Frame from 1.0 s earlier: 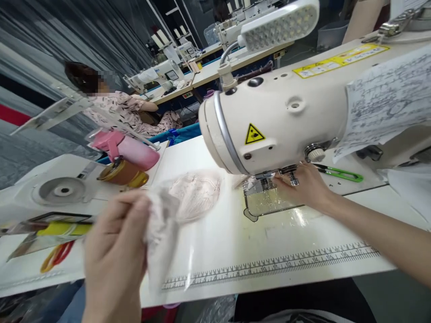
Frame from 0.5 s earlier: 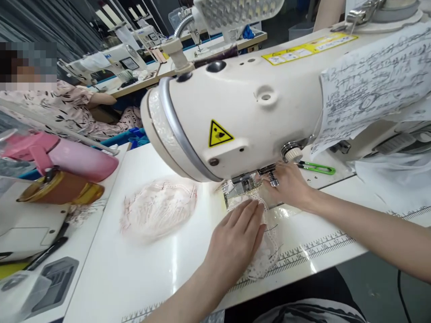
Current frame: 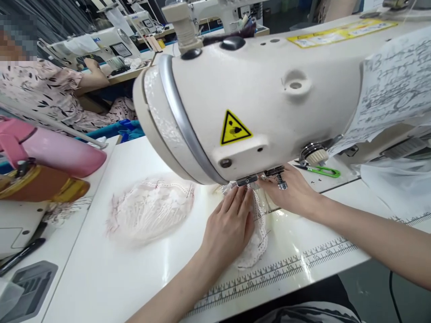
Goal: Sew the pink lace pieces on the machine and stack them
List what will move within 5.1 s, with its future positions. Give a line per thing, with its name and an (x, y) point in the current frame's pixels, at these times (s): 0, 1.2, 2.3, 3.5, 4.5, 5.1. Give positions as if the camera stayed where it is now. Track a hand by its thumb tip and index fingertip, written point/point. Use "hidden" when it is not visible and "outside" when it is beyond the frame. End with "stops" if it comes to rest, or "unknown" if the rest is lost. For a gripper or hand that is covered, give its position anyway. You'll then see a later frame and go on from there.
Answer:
pink lace piece: (252, 228) (251, 224) (241, 208) (240, 203) (229, 199) (230, 197)
left hand: (251, 213)/(252, 190) (253, 209)/(254, 190) (253, 224)/(255, 219) (247, 219)/(254, 208) (236, 215)/(242, 206) (237, 210)/(245, 193)
right hand: (263, 180)/(259, 186) (269, 180)/(258, 186) (261, 209)/(257, 211) (260, 198)/(257, 198) (253, 204)/(246, 211) (258, 194)/(250, 197)

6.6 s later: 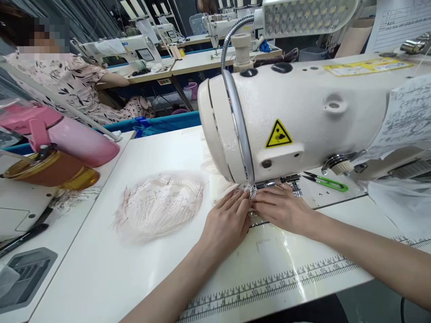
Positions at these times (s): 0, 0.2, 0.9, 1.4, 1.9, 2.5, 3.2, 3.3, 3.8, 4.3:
left hand: (246, 211)/(252, 203) (246, 211)/(253, 200) (252, 212)/(258, 195) (256, 211)/(261, 196) (246, 210)/(254, 202) (247, 211)/(257, 196) (250, 211)/(256, 194) stops
right hand: (262, 203)/(256, 208) (263, 203)/(257, 209) (266, 198)/(262, 196) (269, 192)/(264, 192) (268, 198)/(261, 201) (263, 202)/(257, 207) (268, 197)/(260, 202) (269, 196)/(260, 201) (270, 188)/(259, 196) (270, 193)/(256, 195)

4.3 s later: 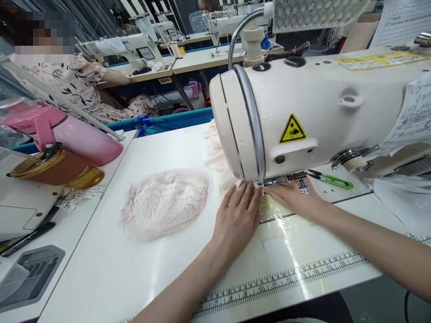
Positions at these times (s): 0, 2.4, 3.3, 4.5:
pink lace piece: (166, 204) (252, 224) (263, 223) (264, 218)
left hand: (257, 206)/(262, 189) (256, 244)/(268, 226) (264, 209)/(265, 190) (266, 224)/(269, 212)
right hand: (275, 190)/(261, 192) (277, 190)/(265, 184) (278, 191)/(265, 195) (279, 193)/(272, 199)

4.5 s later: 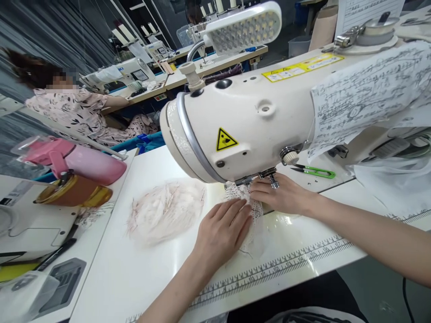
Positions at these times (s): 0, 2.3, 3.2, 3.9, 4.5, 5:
pink lace piece: (248, 215) (242, 203) (235, 201) (237, 201) (239, 198) (236, 196)
left hand: (250, 221)/(251, 209) (241, 209)/(252, 192) (233, 212)/(246, 195) (235, 210)/(244, 191) (244, 211)/(248, 192) (244, 207)/(248, 190)
right hand: (262, 190)/(257, 197) (257, 194)/(259, 201) (255, 197)/(249, 202) (256, 199)/(249, 202) (258, 192)/(254, 193) (258, 188)/(254, 189)

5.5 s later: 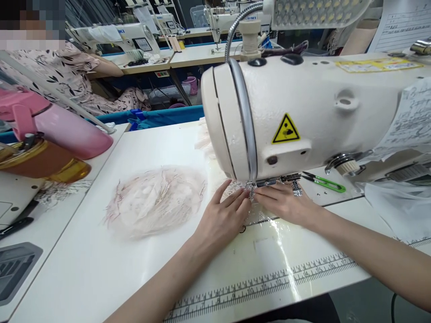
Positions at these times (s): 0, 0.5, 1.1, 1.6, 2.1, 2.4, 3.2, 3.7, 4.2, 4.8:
pink lace piece: (242, 196) (241, 195) (238, 197) (243, 202) (243, 201) (244, 202) (245, 199) (239, 193) (239, 191) (237, 187)
left hand: (241, 207)/(249, 207) (242, 212)/(248, 211) (245, 216)/(242, 225) (242, 219)/(252, 193) (242, 218)/(252, 193) (245, 218)/(252, 192) (251, 216)/(254, 190) (251, 212)/(256, 205) (243, 204)/(248, 201) (247, 205)/(256, 192)
right hand: (269, 196)/(257, 198) (263, 204)/(255, 208) (258, 220)/(256, 224) (258, 219)/(254, 222) (257, 218)/(255, 223) (262, 211)/(256, 220) (269, 198)/(269, 204) (265, 202)/(264, 207) (260, 202)/(255, 208) (263, 195)/(257, 197)

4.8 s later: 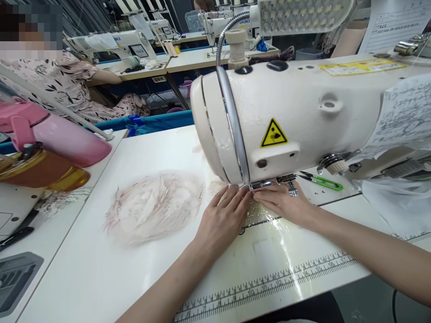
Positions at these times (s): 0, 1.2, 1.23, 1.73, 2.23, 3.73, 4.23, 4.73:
left hand: (245, 207)/(253, 194) (246, 206)/(251, 194) (247, 206)/(251, 193) (247, 205)/(251, 191) (247, 204)/(250, 188) (191, 195)/(198, 181) (159, 204)/(164, 189) (190, 208)/(189, 212)
right hand: (260, 197)/(255, 199) (261, 194)/(254, 192) stops

